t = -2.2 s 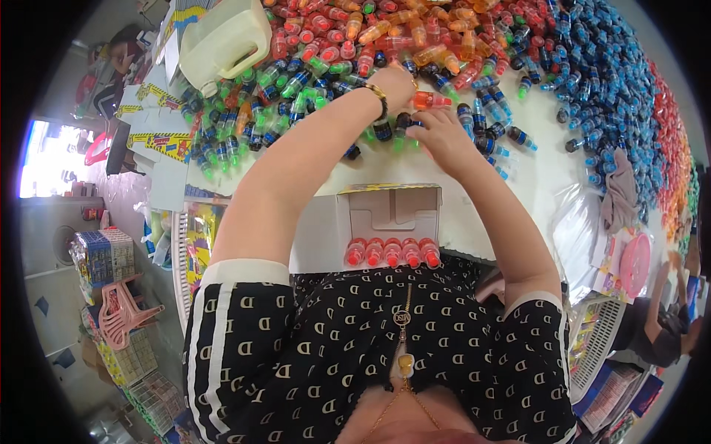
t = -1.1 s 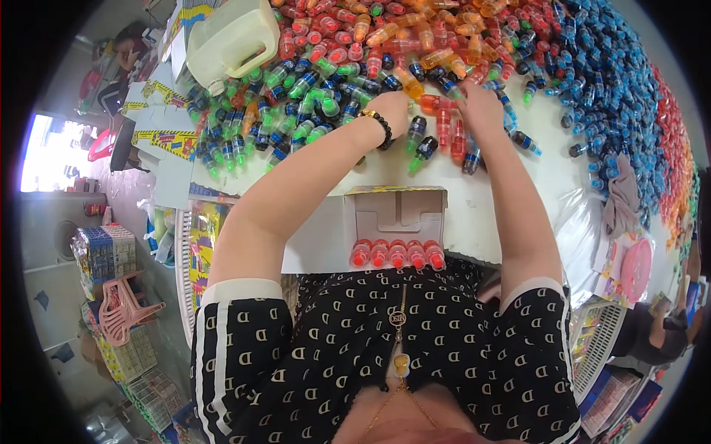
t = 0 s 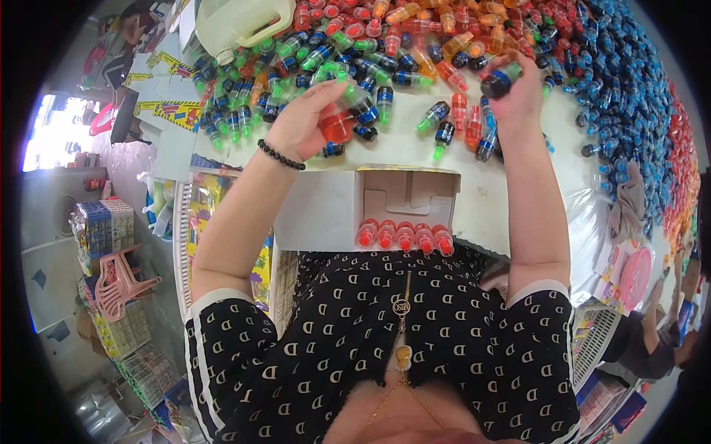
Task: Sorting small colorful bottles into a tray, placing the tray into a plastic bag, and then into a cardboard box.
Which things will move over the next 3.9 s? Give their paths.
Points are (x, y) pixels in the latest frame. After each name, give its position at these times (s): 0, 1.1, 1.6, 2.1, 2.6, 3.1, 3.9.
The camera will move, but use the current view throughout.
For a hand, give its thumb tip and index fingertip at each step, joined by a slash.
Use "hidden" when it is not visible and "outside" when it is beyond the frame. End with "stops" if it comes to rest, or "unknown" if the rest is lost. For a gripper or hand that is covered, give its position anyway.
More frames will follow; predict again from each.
red and green-capped small bottles: (347, 113) (345, 143) (355, 181) (377, 230) (372, 224) stops
bunch of green-capped dark bottles: (501, 80) hidden (416, 130) (414, 228) (422, 226) stops
green-capped dark bottle: (442, 139) (442, 139) (442, 139) (442, 139) (447, 149) (459, 139) (472, 149)
left hand: (341, 82)/(350, 83) (341, 124)/(352, 113) (368, 180)/(374, 156) (390, 240)/(401, 218) (402, 181)/(412, 163) (441, 151)/(449, 122) (459, 151)/(456, 142)
right hand: (483, 53)/(484, 42) (421, 106)/(405, 97) (435, 140)/(426, 119) (423, 227)/(411, 215) (454, 155)/(442, 141) (467, 150)/(469, 132) (496, 141)/(506, 127)

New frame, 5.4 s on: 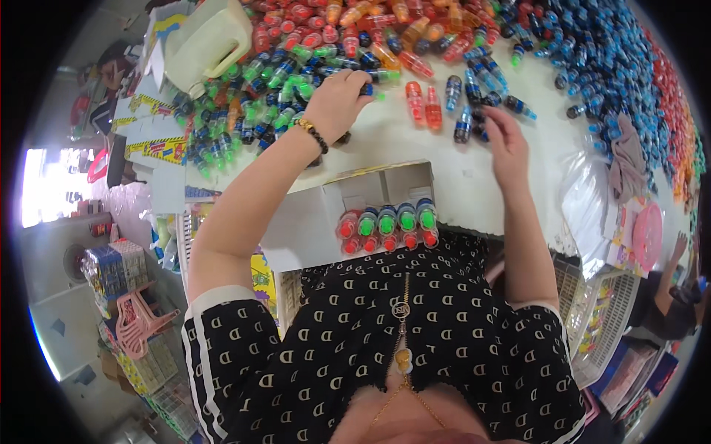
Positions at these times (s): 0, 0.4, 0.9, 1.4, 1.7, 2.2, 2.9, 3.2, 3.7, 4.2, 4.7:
bunch of blue-capped dark bottles: (481, 132) (492, 137) (524, 145) (538, 123) (495, 148) (455, 138) (399, 213) (398, 215) (397, 208) stops
orange and blue-capped small bottles: hidden hidden hidden hidden hidden (385, 127) (365, 219) (360, 220) (351, 220) stops
left hand: (370, 96)/(367, 79) (345, 54)/(340, 38) (343, 16)/(334, 14) (459, 88)/(443, 91) (470, 127)/(456, 121) (398, 141)/(394, 114) (379, 236)/(385, 203) (378, 241)/(388, 206) (279, 115)/(277, 109) (236, 117)/(224, 128) (223, 99)/(215, 107)
right hand: (488, 124)/(486, 109) (503, 147)/(510, 137) (537, 128)/(537, 123) (539, 119)/(542, 115) (494, 143)/(499, 133) (484, 149)/(479, 124) (411, 213)/(398, 202) (421, 219)/(400, 201) (469, 80)/(458, 66) (443, 41)/(436, 25) (419, 27)/(431, 28)

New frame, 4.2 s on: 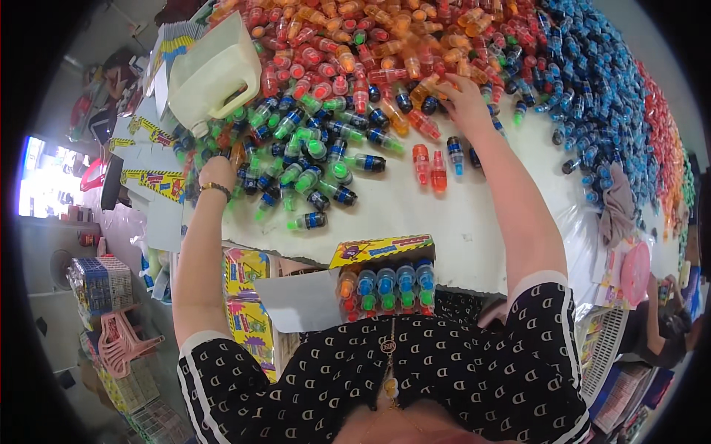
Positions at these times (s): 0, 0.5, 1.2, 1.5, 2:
bunch of orange small bottles: hidden (219, 145) (337, 135) (400, 136) (363, 257)
bunch of orange small bottles: (442, 89) (434, 80) (425, 62) (442, 113) (409, 248)
left hand: (236, 159)/(223, 169) (225, 141)/(216, 148) (397, 106)/(387, 101) (406, 117)/(398, 107) (380, 268)/(377, 243)
right hand: (448, 97)/(443, 80) (426, 80)/(437, 81) (420, 70)/(414, 62) (452, 111)/(448, 96) (429, 256)/(404, 251)

